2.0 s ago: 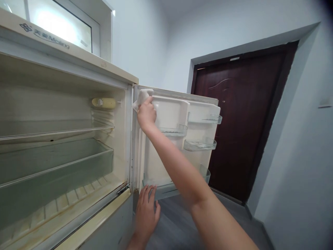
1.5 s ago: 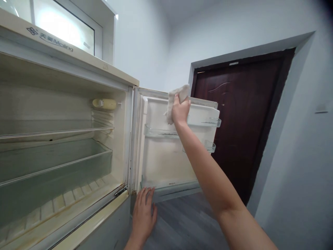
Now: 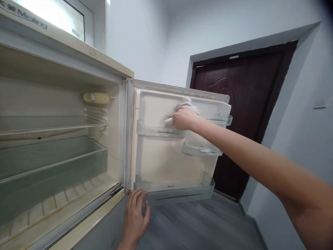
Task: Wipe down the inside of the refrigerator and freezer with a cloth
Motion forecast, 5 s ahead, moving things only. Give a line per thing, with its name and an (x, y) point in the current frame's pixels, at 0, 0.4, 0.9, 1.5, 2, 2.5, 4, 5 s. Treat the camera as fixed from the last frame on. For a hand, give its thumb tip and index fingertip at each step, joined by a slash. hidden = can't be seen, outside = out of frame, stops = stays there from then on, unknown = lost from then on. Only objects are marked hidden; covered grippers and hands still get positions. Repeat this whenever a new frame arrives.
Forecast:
white cleaning cloth: (182, 110) (159, 102) (156, 117) (181, 103) (159, 127) (147, 122) (147, 126) (173, 141)
right hand: (178, 121)/(178, 122) (161, 109)/(152, 99) (163, 119)/(151, 117) (178, 114)/(176, 114) (163, 127)/(163, 131) (151, 123)/(152, 128) (136, 137)/(129, 123) (166, 140)/(184, 141)

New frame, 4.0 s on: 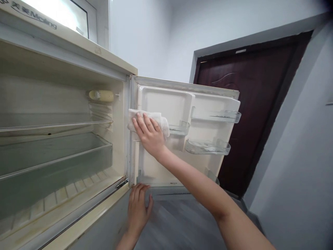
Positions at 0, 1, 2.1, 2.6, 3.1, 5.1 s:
white cleaning cloth: (150, 122) (176, 137) (156, 139) (200, 142) (201, 99) (258, 76)
right hand: (139, 132)/(132, 119) (169, 136)/(187, 137) (160, 134)/(166, 132) (216, 140)/(212, 132) (201, 92)/(197, 98) (265, 75)/(265, 67)

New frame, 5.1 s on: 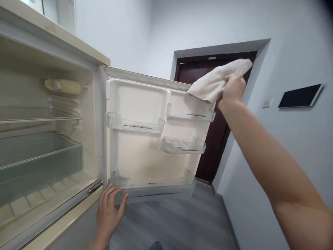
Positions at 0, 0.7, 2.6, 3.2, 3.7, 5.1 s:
white cleaning cloth: (217, 81) (193, 100) hidden (214, 114) (171, 109) (172, 130)
right hand: (222, 81)/(222, 74) (195, 106)/(194, 105) unknown

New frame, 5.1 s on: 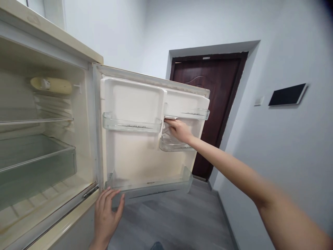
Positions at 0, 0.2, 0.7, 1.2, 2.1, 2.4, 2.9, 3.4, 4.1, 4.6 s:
white cleaning cloth: (170, 129) (168, 128) (186, 128) (178, 129) (185, 138) (210, 136) (200, 138) (200, 144) (177, 143) (197, 150)
right hand: (173, 127)/(164, 121) (171, 130)/(162, 125) (188, 127)/(187, 128) (182, 129)/(177, 127) (188, 131)/(187, 136) (224, 126)/(218, 128) (203, 138)/(205, 131) (187, 150)/(198, 141) (175, 154)/(168, 148) (191, 152)/(203, 148)

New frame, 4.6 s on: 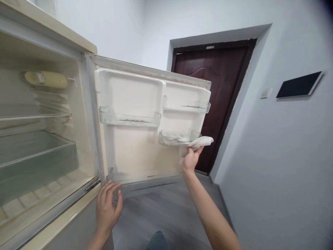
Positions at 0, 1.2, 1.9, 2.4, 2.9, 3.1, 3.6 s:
white cleaning cloth: (198, 144) (158, 181) (143, 217) (127, 148) (135, 148) (124, 143) (124, 151)
refrigerator door with clear shelves: (151, 126) (157, 128) (161, 128) stops
left hand: (119, 192)/(120, 185) (111, 195)/(113, 188) (134, 209)/(142, 204) (139, 155)/(122, 140) (141, 158)/(149, 143) (133, 152)/(136, 134) (132, 161)/(134, 143)
right hand: (191, 146)/(204, 143) (172, 188)/(168, 178) (156, 201)/(149, 192) (206, 149)/(200, 148) (201, 152)/(193, 154) stops

